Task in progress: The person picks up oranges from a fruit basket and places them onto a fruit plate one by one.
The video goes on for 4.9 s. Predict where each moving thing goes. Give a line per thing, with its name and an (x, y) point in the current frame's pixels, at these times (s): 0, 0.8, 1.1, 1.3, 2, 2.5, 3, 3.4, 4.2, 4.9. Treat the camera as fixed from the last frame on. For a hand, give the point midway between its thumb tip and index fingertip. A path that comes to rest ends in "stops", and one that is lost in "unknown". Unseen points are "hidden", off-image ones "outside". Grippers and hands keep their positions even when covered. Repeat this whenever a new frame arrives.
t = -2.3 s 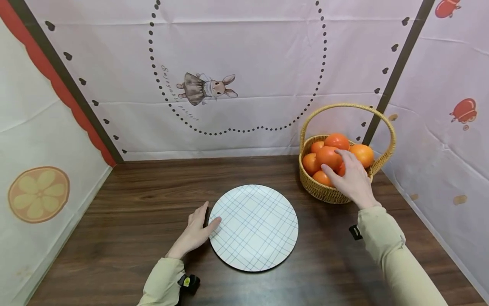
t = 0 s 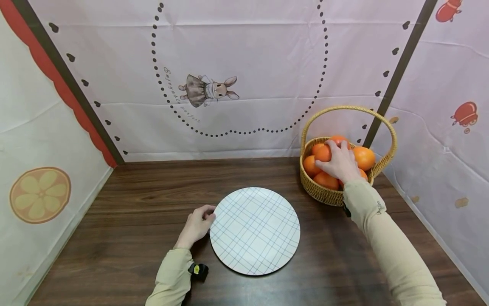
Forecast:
orange: (323, 153) (300, 165) (287, 173) (275, 179) (252, 194) (243, 199) stops
right hand: (310, 152) (286, 163) (273, 171) (262, 178) (237, 195) (229, 200) (224, 202) (226, 200) (283, 170) (330, 168)

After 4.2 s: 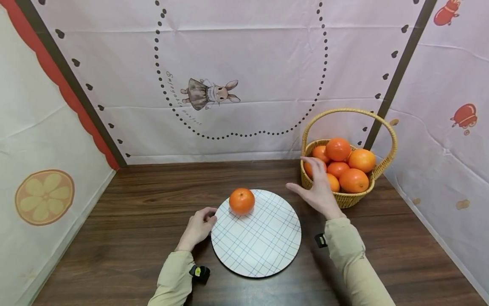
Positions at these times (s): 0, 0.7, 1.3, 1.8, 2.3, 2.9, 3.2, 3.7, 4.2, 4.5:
orange: (354, 181) (352, 180) (352, 180) (351, 179) (351, 179) (350, 177) (351, 178) (340, 180) (325, 186) (314, 189)
right hand: (284, 171) (331, 170) (336, 173) (336, 177) (335, 177) (334, 174) (333, 171) (328, 176) (311, 180) (302, 185)

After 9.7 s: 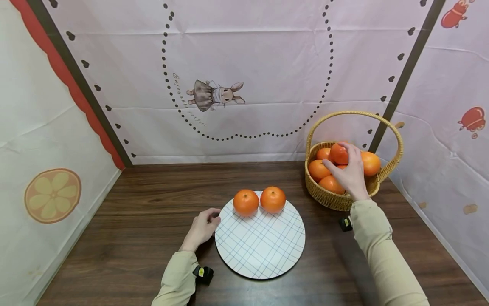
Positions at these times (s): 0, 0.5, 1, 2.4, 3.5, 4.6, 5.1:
light-colored orange: (368, 164) (368, 164) (369, 163) (366, 163) (362, 165) (316, 198) (298, 210)
right hand: (320, 152) (331, 153) (337, 157) (347, 161) (346, 161) (303, 198) (284, 212)

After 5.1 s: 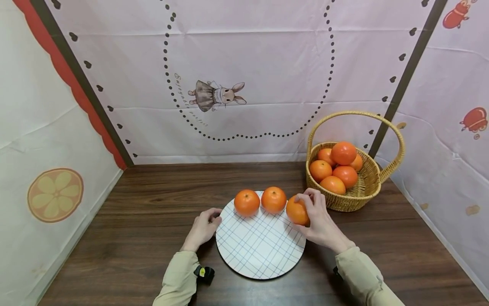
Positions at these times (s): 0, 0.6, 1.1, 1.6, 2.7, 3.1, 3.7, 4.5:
light-colored orange: (299, 210) (294, 215) (292, 219) stops
right hand: (285, 213) (281, 220) (279, 217) (277, 217) (286, 202) (317, 174) (320, 176) (315, 178)

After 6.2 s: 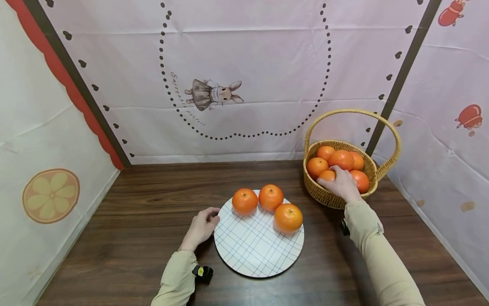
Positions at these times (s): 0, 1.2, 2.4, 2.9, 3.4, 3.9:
orange: (329, 180) (328, 176) (298, 185) (287, 196) (275, 204) (265, 212)
right hand: (312, 181) (321, 163) (287, 179) (271, 192) (261, 200) (251, 209)

